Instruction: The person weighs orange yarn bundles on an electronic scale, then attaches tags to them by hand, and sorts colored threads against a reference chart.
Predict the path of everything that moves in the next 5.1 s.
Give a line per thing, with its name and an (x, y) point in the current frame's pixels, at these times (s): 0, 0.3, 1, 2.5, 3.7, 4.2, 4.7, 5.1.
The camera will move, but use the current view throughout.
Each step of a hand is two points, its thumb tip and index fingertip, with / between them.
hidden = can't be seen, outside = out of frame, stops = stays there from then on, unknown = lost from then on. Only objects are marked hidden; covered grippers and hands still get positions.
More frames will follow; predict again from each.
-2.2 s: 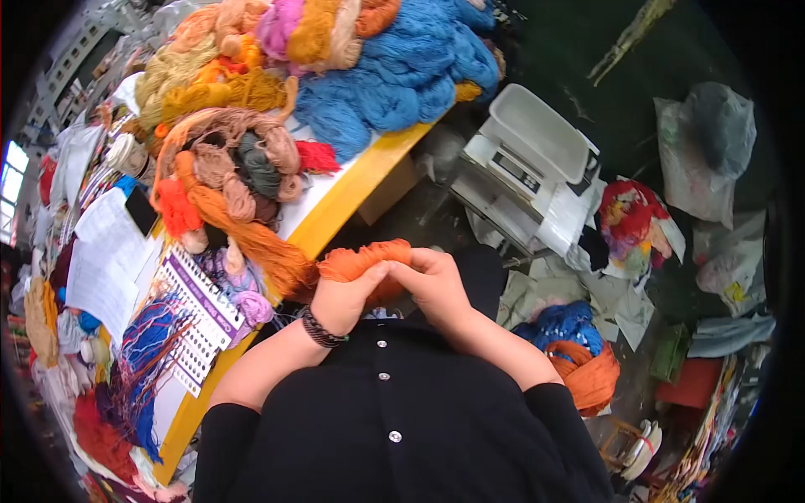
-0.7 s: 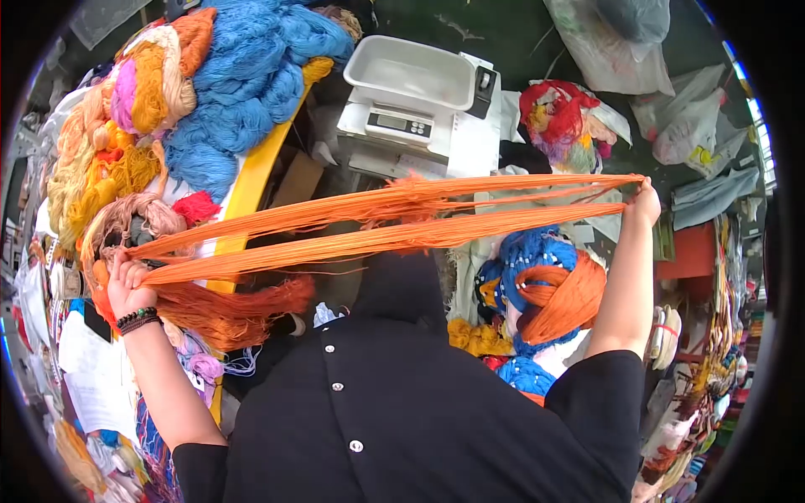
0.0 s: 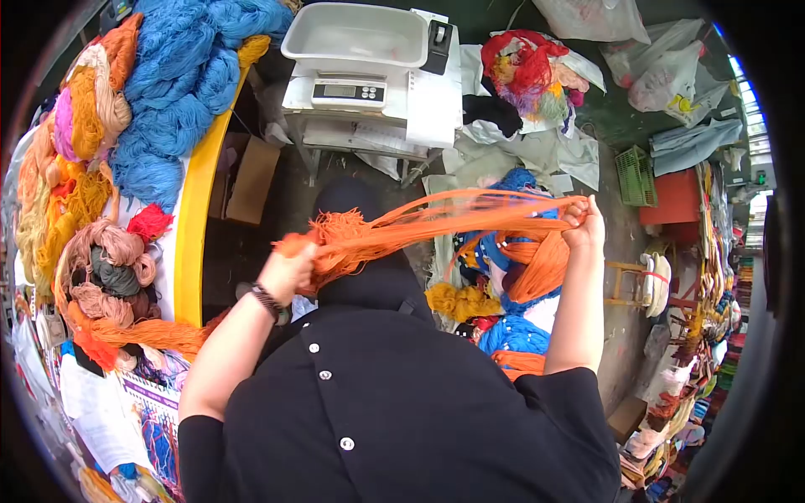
large orange yarn hank: (358, 239) (311, 233) (302, 248) (262, 264) (237, 284) (227, 274) (212, 247) (226, 259)
small orange yarn skein: hidden hidden hidden (593, 219) outside (327, 26) (338, 28) (338, 28)
left hand: (314, 246)/(312, 254) (176, 219)/(182, 230) (69, 264)/(73, 274) (230, 249)/(226, 262) (205, 291)/(212, 309) (195, 281)/(212, 268) (228, 251)/(235, 222) (251, 259)/(252, 226)
right hand: (593, 193)/(586, 203) (599, 177)/(594, 182) (636, 201)/(636, 202) (677, 180)/(669, 185) unknown

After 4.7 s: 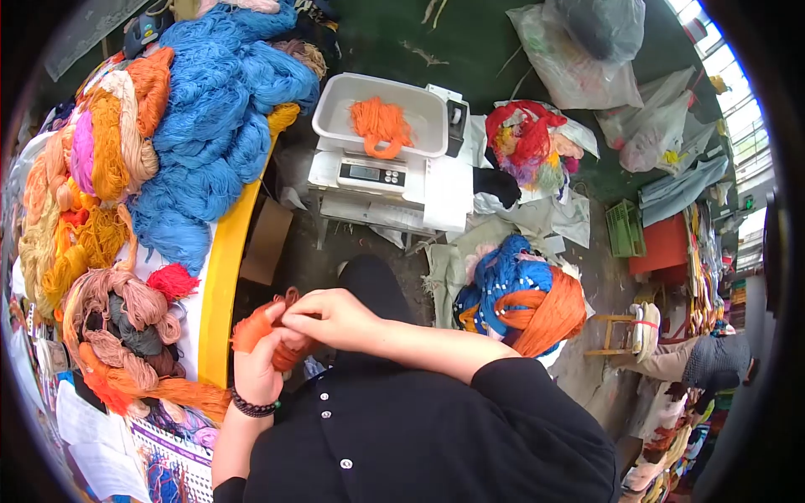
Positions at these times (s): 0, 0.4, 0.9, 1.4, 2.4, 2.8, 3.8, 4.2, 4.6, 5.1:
large orange yarn hank: (262, 331) (277, 343) (276, 341) (234, 346) (244, 366) (236, 398) (233, 411) (317, 361) (302, 360) (288, 359)
small orange yarn skein: (380, 124) (380, 124) (372, 122) (282, 254) (285, 358) (340, 345) (600, 232) (529, 167) (447, 135) (382, 117)
left hand: (277, 335)/(282, 309) (301, 344)/(298, 313) (275, 330)/(288, 318) (242, 342)/(267, 325) (273, 355)/(276, 351) (201, 414)/(214, 417) (141, 371)/(154, 365) (273, 346)/(282, 352) unknown
right hand: (294, 324)/(291, 318) (300, 338)/(301, 348) (382, 161)/(385, 146) (272, 332)/(261, 335) (290, 351)/(276, 348) (395, 304)/(401, 308) (674, 205)/(667, 195) unknown

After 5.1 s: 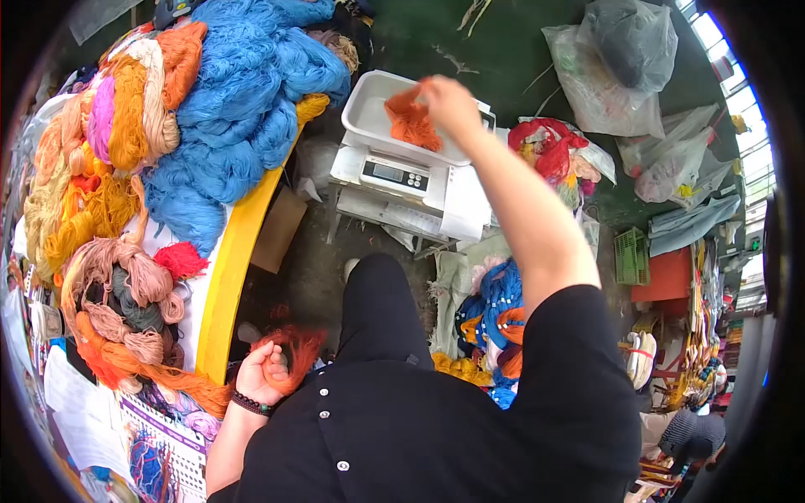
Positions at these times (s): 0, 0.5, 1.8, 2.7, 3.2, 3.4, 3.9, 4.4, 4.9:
large orange yarn hank: (292, 352) (290, 334) (321, 333) (310, 327) (296, 342) (260, 354) (244, 391) (233, 398) (175, 388)
small orange yarn skein: (413, 119) (412, 128) (412, 128) (412, 128) (403, 137) (362, 240) (296, 349) (298, 354) (408, 288)
small white tag: hidden hidden (454, 178) (485, 169) (367, 231) (252, 298) (265, 333) (264, 345) (252, 363)
left hand: (269, 343)/(274, 341) (273, 325)/(290, 314) (298, 326)/(308, 325) (287, 319)/(296, 320) (262, 334)/(285, 311) (258, 357)/(283, 367) (267, 382)/(274, 374) (252, 386)/(257, 381) (72, 410)/(64, 403)
right hand: (427, 91)/(428, 92) (336, 280)/(341, 300) (460, 189)/(461, 182) (477, 171)/(485, 163) (370, 189)/(379, 136) (305, 363)/(269, 295) (293, 387)/(276, 331) (292, 394)/(275, 343) (452, 272)/(458, 214)

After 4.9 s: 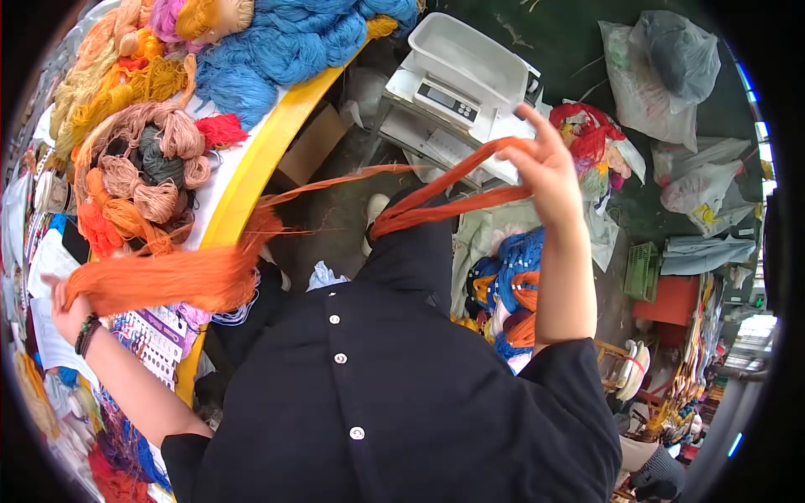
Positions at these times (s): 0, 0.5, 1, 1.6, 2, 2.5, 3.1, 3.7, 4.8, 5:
large orange yarn hank: (170, 279) (230, 227) (262, 232) (272, 238) (254, 260) (301, 233) (265, 259) (295, 226) (288, 244) (290, 230)
small orange yarn skein: (450, 191) (328, 248) (334, 234) (333, 238) (342, 237) (353, 236) (364, 235) (345, 259) (422, 238) (422, 238)
small white tag: (304, 171) (282, 177) (351, 230) (325, 266) (323, 237) (329, 255) (338, 236) (340, 237) (422, 246) (434, 248)
left hand: (50, 287)/(45, 277) (265, 212)/(310, 201) (310, 234)/(319, 226) (315, 235)/(326, 260) (319, 247)/(325, 241) (320, 236)/(331, 263) (335, 240)/(333, 239) (322, 234)/(332, 248) (266, 203)/(310, 189) (272, 199)/(318, 178)
right hand: (510, 153)/(519, 109) (337, 271)/(290, 169) (380, 244)/(370, 220) (355, 262)/(340, 243) (337, 246)/(339, 209) (348, 254)/(346, 245) (344, 236)/(342, 232) (352, 227)/(351, 218) (426, 232)/(424, 221) (307, 239)/(299, 224)

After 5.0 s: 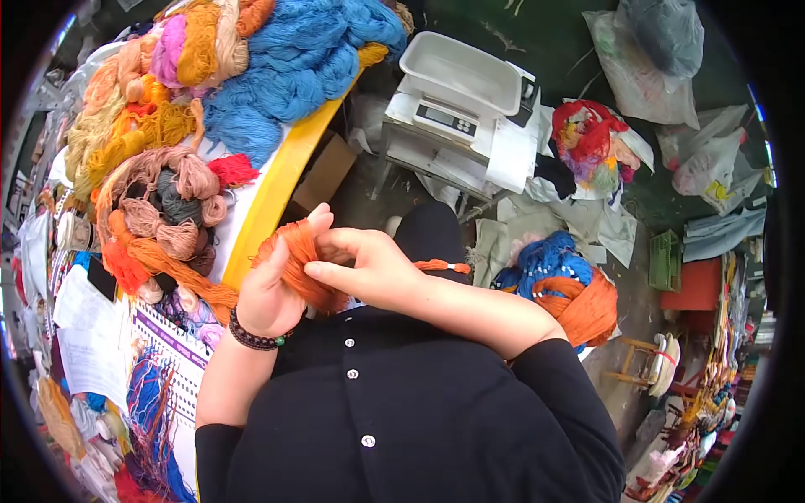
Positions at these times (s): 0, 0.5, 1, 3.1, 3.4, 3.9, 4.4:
large orange yarn hank: (299, 260) (295, 255) (298, 264) (329, 239) (318, 238) (318, 232) (325, 230)
small orange yarn skein: hidden hidden hidden outside (465, 57) (471, 67) (471, 67)
left hand: (280, 234)/(320, 212) (288, 239)/(317, 233) (258, 248)/(277, 247) (266, 222)/(276, 220) (271, 220)/(282, 217) (306, 219)/(316, 209) (355, 236)/(355, 202)
right hand: (315, 267)/(308, 254) (324, 251)/(318, 256) (398, 205)/(396, 214) unknown

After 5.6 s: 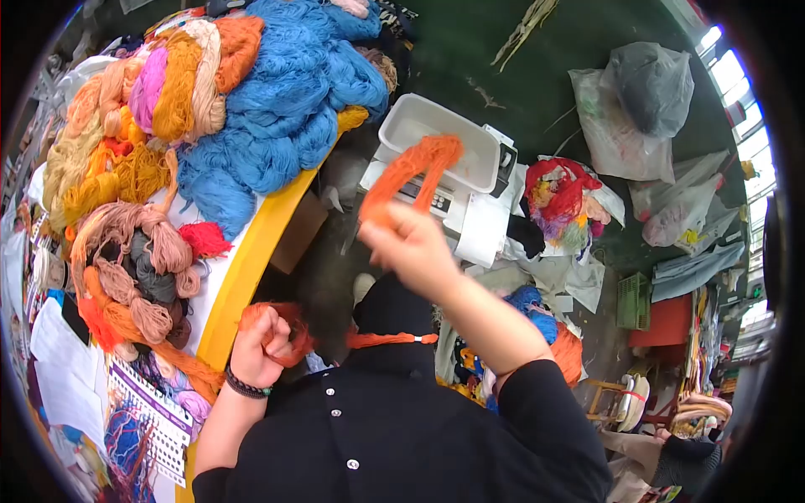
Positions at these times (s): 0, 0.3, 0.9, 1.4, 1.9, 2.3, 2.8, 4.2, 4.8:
large orange yarn hank: (282, 332) (265, 338) (255, 340) (256, 345) (207, 356) (184, 369) (299, 347) (290, 327) (311, 345)
small orange yarn skein: (409, 174) (328, 268) (298, 332) (306, 335) (466, 309) (546, 306) (597, 245) (442, 150) (442, 150)
left hand: (264, 314)/(272, 324) (276, 324)/(294, 349) (284, 329)/(299, 326) (289, 336)/(302, 333) (81, 330)/(82, 318) (57, 327)/(60, 303) (250, 318)/(263, 325) (265, 311)/(275, 315) (281, 319)/(292, 324)
right hand: (369, 229)/(371, 234) (303, 329)/(293, 333) (302, 329)/(295, 337) (305, 334)/(296, 337) (580, 270)/(578, 272) (619, 273)/(614, 270) (714, 126)/(707, 125) (411, 237)/(411, 217) (598, 494)/outside

